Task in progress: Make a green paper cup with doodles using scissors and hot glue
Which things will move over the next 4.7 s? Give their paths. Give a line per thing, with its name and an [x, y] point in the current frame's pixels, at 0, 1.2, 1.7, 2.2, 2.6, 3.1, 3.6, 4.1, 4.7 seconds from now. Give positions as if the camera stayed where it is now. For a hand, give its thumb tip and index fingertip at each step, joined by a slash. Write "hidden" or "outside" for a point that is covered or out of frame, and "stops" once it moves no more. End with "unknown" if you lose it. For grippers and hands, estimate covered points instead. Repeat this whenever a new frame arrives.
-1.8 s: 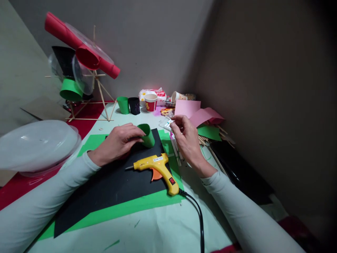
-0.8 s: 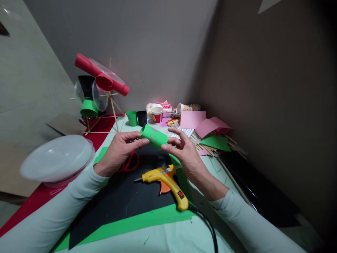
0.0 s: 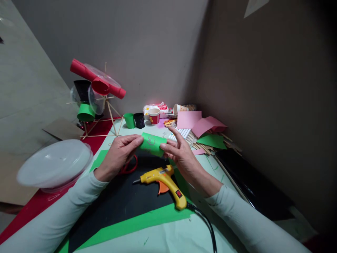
green paper tube with doodles: [154, 144] [150, 146] [143, 145] [147, 150] [150, 147] [145, 150] [145, 149] [161, 131] [158, 142]
left hand: [147, 139]/[146, 145] [143, 137]/[137, 150] [141, 137]/[139, 142] [150, 154]/[151, 153] [152, 154]/[153, 147] [117, 120]/[119, 123] [138, 136]/[142, 133] [144, 135]/[145, 145] [155, 150]/[149, 155]
right hand: [159, 146]/[166, 126] [159, 150]/[165, 132] [161, 146]/[161, 137] [169, 137]/[169, 134] [170, 136]/[170, 135] [170, 138]/[168, 138] [152, 152]/[151, 154] [170, 128]/[172, 138] [164, 134]/[170, 147]

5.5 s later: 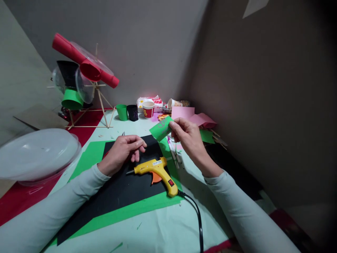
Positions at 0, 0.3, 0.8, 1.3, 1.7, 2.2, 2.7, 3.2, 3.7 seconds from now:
green paper tube with doodles: [161, 129] [151, 139] [154, 128] [148, 141] stops
small flat green paper piece: [207, 136] [207, 136] [207, 136] [207, 136] [207, 136] [207, 136] [196, 134] [194, 137] [195, 133]
left hand: [148, 142]/[146, 147] [129, 131]/[127, 135] [92, 105]/[86, 117] [139, 142]/[141, 136] [134, 136]/[135, 132] [135, 134]/[137, 129] [134, 138]/[137, 136] [118, 141]/[107, 159] [127, 147]/[132, 149]
right hand: [171, 121]/[172, 132] [158, 139]/[159, 144] [163, 131]/[163, 135] [159, 144]/[151, 144] [163, 137]/[154, 129] [160, 158]/[156, 162] [197, 139]/[197, 131] [194, 142]/[193, 135] [194, 138]/[194, 131]

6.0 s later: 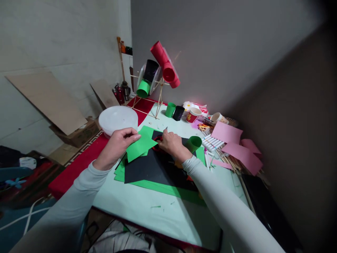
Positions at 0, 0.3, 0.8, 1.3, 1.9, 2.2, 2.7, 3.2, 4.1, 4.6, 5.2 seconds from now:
small flat green paper piece: [141, 144] [131, 135] [152, 151] [160, 156] [159, 157] [159, 158] [156, 162] [157, 174] [146, 155] [188, 138] [203, 136]
red-handled scissors: [161, 140] [161, 138] [197, 184] [190, 189] [188, 185] [188, 186] [187, 187] [188, 199] [163, 202] [169, 201] [173, 197]
left hand: [144, 136]/[138, 139] [133, 127]/[128, 131] [152, 145]/[150, 143] [157, 148]/[155, 147] [157, 149]/[156, 151] [158, 150]/[156, 152] [159, 152]/[158, 151] [161, 163]/[159, 164] [145, 139]/[141, 139] [188, 128]/[185, 124] [205, 131]/[201, 127]
right hand: [159, 141]/[162, 136] [161, 137]/[165, 133] [187, 193]/[185, 171] [174, 183]/[181, 179] [173, 177]/[181, 179] [174, 177]/[181, 179] [175, 178]/[180, 184] [173, 192]/[179, 192] [167, 207]/[165, 202] [174, 204]/[172, 203] [216, 153]/[211, 144]

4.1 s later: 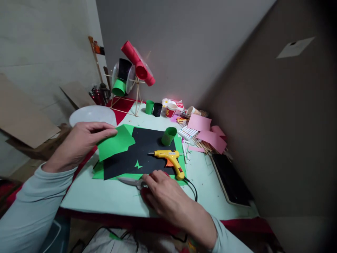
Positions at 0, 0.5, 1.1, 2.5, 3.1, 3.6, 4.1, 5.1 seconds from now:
green paper tube with doodles: [169, 136] [169, 136] [169, 136] [169, 136] [169, 136] [180, 144] [179, 143] [173, 128]
small flat green paper piece: [116, 142] [155, 126] [171, 126] [170, 133] [172, 130] [188, 123] [194, 121] [187, 128]
red-handled scissors: [144, 189] [149, 186] [155, 182] stops
left hand: [118, 131]/[116, 132] [160, 119]/[157, 115] [177, 121]/[174, 118] [174, 127]/[174, 127] [167, 126]/[169, 125] [177, 148]/[180, 130] [180, 148]/[183, 136] [174, 128]/[169, 126]
right hand: [148, 192]/[146, 189] [153, 187]/[152, 188] [187, 138]/[183, 131] [184, 136]/[174, 130] [183, 132]/[177, 130] [190, 127]/[189, 126] [194, 125]/[193, 123] [187, 133]/[185, 132]

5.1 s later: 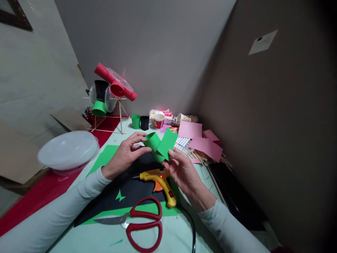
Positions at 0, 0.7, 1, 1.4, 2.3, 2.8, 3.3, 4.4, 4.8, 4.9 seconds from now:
green paper tube with doodles: [154, 145] [143, 179] [144, 179] [143, 170] [154, 159] [153, 159] [153, 159] [149, 164] [146, 165] [145, 165]
small flat green paper piece: [167, 143] [161, 146] [155, 152] [149, 151] [144, 153] [143, 156] [145, 159] [143, 174] [139, 176] [138, 177]
left hand: [152, 147]/[148, 145] [143, 166]/[148, 151] [143, 163]/[150, 149] [145, 156]/[145, 155] [146, 160]/[150, 163] [145, 162]/[148, 156] [148, 171]/[153, 153] [150, 178]/[149, 150] [146, 179]/[148, 160] [146, 180]/[148, 160]
right hand: [167, 151]/[167, 148] [158, 157]/[158, 158] [156, 162]/[154, 164] [156, 163]/[155, 157] [149, 168]/[157, 143] [149, 170]/[155, 142] [152, 170]/[152, 145] [151, 180]/[146, 149] [149, 180]/[148, 143] [147, 180]/[148, 143]

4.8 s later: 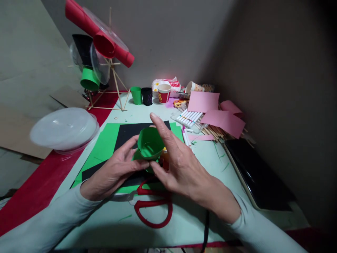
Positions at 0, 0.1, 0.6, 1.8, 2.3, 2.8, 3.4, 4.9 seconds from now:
green paper tube with doodles: [150, 144] [149, 144] [135, 136] [129, 135] [142, 144] [151, 141] stops
small flat green paper piece: [142, 157] [141, 157] [143, 153] [132, 150] [133, 153] [136, 145] [144, 155] [149, 157]
yellow hot glue gun: [165, 155] [165, 155] [165, 155] [188, 147] [205, 147] stops
left hand: [151, 160]/[152, 138] [150, 160]/[152, 137] [137, 149]/[141, 136] [129, 144]/[131, 132] [142, 158]/[146, 140] [139, 154]/[138, 132] [126, 164]/[140, 161] [146, 148]/[144, 150]
right hand: [154, 161]/[149, 114] [152, 161]/[149, 114] [163, 149]/[162, 114] [194, 152]/[193, 131] [132, 168]/[133, 127] [149, 137]/[149, 123] [142, 140]/[141, 124] [173, 147]/[154, 135]

